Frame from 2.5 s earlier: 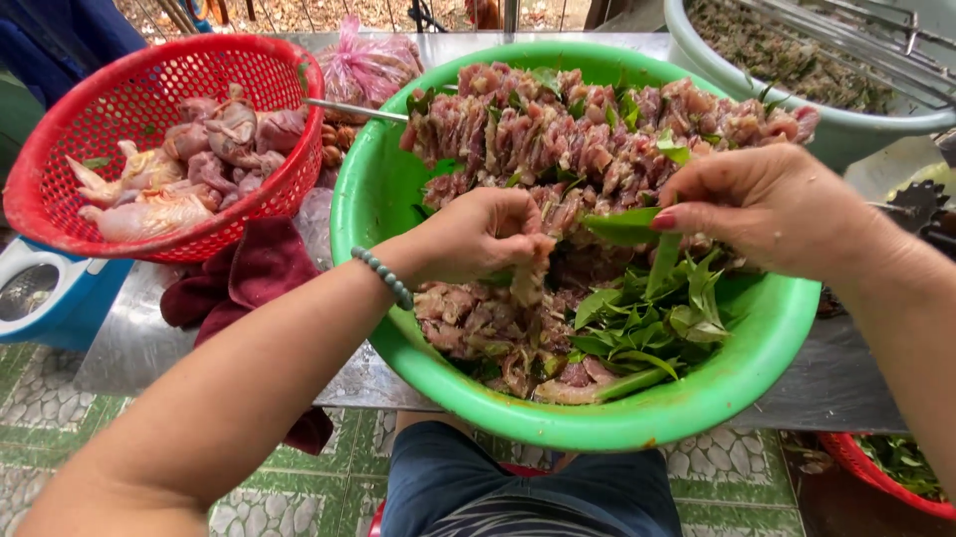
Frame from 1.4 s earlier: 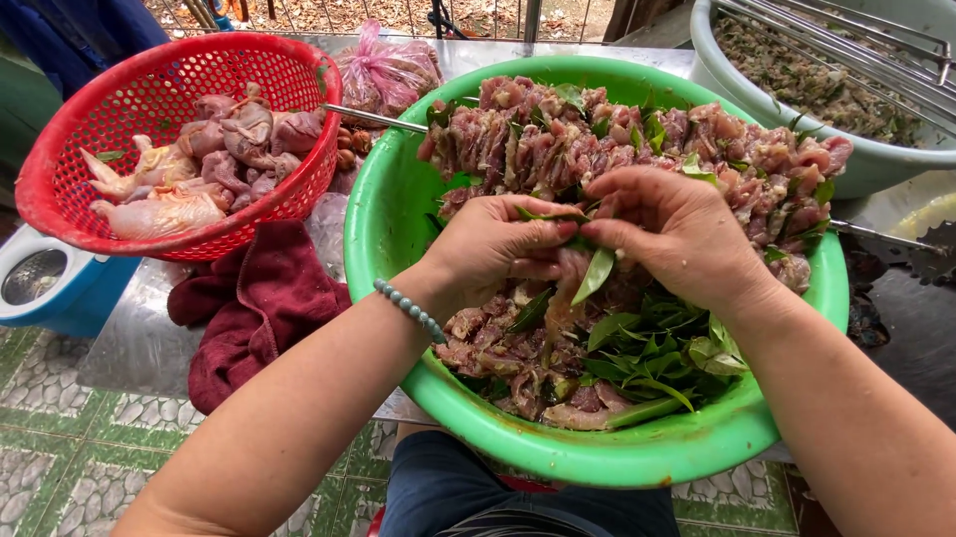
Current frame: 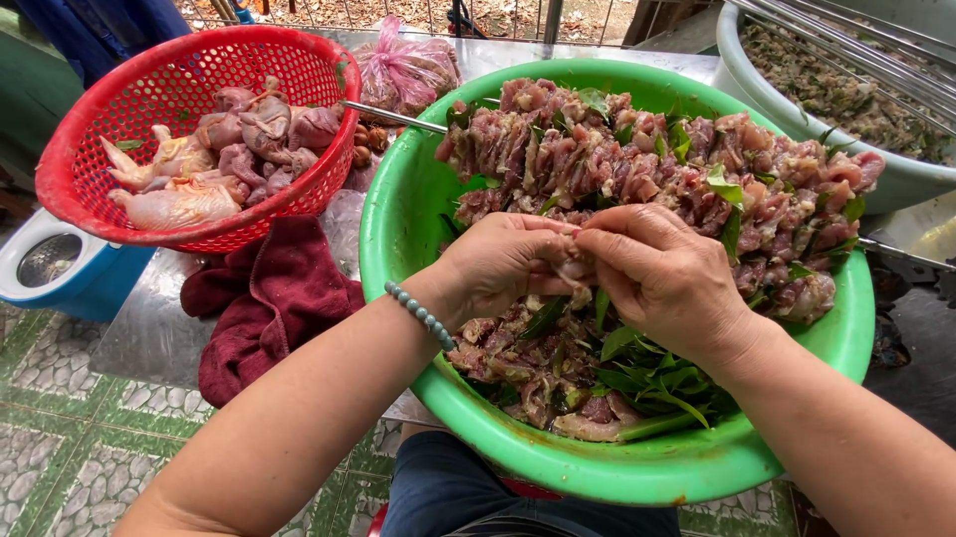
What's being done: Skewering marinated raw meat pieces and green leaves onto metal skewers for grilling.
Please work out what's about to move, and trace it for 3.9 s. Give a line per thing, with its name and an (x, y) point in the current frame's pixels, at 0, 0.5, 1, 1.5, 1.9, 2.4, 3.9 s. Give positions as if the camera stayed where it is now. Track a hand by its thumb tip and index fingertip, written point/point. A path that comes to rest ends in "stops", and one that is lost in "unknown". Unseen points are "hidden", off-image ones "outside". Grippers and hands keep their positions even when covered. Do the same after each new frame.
marinated raw meat bunch: (575, 263) (568, 230) (592, 236) (541, 186) (542, 196) (564, 207) (545, 201)
left hand: (569, 238)/(586, 240) (556, 216)/(578, 207) (581, 233)/(592, 222) (535, 184)/(530, 172) (533, 191)/(530, 179) (553, 212)/(559, 204) (538, 196)/(547, 179)
right hand: (599, 259)/(581, 235) (594, 273)/(591, 209) (605, 246)/(618, 223) (522, 358)/(514, 327) (536, 321)/(518, 303) (590, 214)/(573, 198) (576, 230)/(561, 199)

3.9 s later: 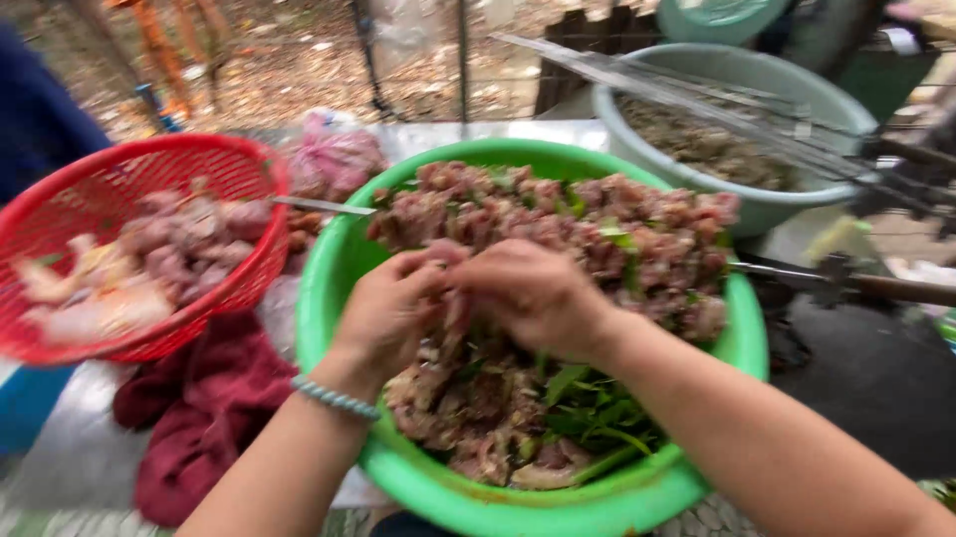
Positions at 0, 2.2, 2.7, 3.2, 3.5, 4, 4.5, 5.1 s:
marinated raw meat bunch: (448, 276) (249, 206) (278, 209) (307, 202) (381, 224) (382, 224) (366, 222) (366, 222)
left hand: (445, 270)/(452, 254) (273, 208)/(254, 194) (297, 212)/(282, 197) (322, 205)/(316, 194) (374, 223)/(366, 211) (407, 253)/(350, 199) (383, 251)/(369, 235) (461, 336)/(476, 306)

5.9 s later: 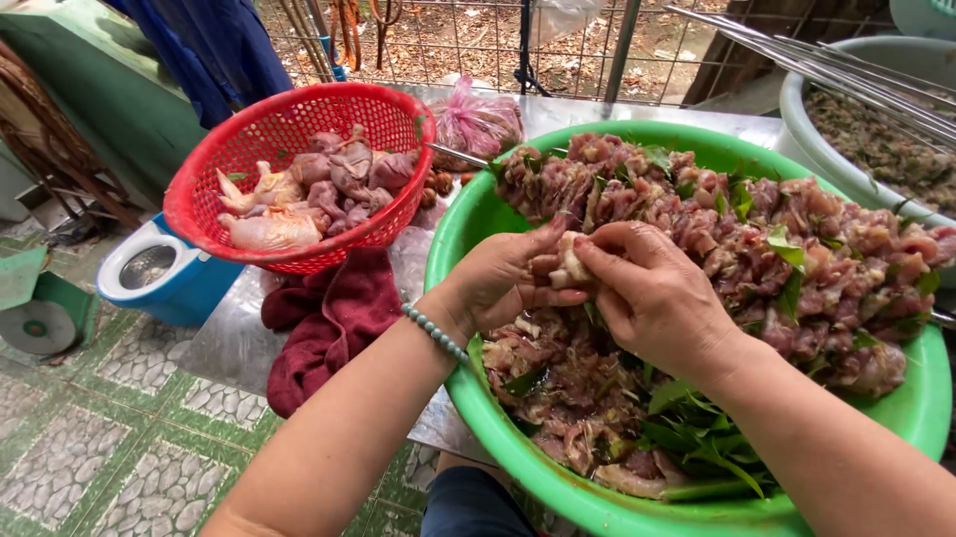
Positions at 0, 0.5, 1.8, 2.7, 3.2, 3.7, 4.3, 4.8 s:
fatty marinated meat bunch: (571, 260) (548, 227) (553, 253) (598, 276) (574, 252) (577, 248) (570, 231) (565, 230)
left hand: (559, 238)/(581, 249) (542, 228)/(555, 220) (550, 256)/(559, 249) (586, 280)/(586, 278) (555, 228)/(579, 240) (569, 254)/(565, 232) (571, 239)/(561, 228) (582, 246)/(556, 224)
right hand: (598, 283)/(576, 246) (589, 357)/(567, 343) (580, 355)/(575, 346) (614, 245)/(612, 244) (588, 276)/(584, 208) (607, 248)/(608, 242) (597, 267)/(598, 232) (640, 279)/(632, 186)

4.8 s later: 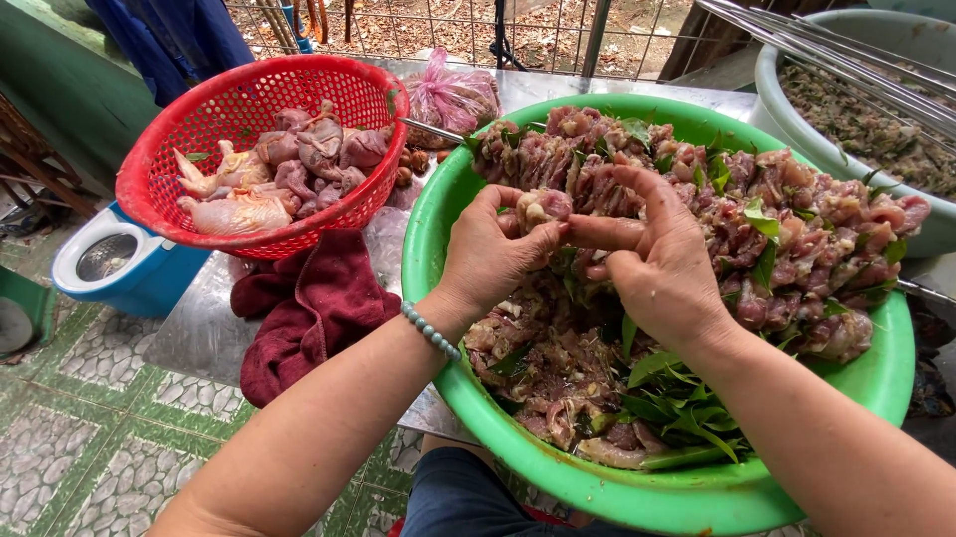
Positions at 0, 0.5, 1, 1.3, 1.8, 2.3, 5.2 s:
fatty marinated meat bunch: (542, 209) (558, 221) (565, 228) (557, 223) (539, 219) (554, 229) (389, 126)
single green leaf: hidden hidden hidden hidden (592, 307) (585, 235) (414, 144)
left hand: (559, 225)/(533, 203) (564, 243)/(553, 205) (571, 248)/(569, 201) (558, 243)/(562, 202) (536, 220)/(537, 202) (561, 249)/(563, 222) (403, 143)/(395, 116)
right hand: (617, 257)/(609, 162) (622, 253)/(614, 179) (626, 248)/(614, 180) (625, 253)/(609, 184) (607, 309)/(588, 293) (589, 244)/(586, 241) (825, 291)/(816, 269)

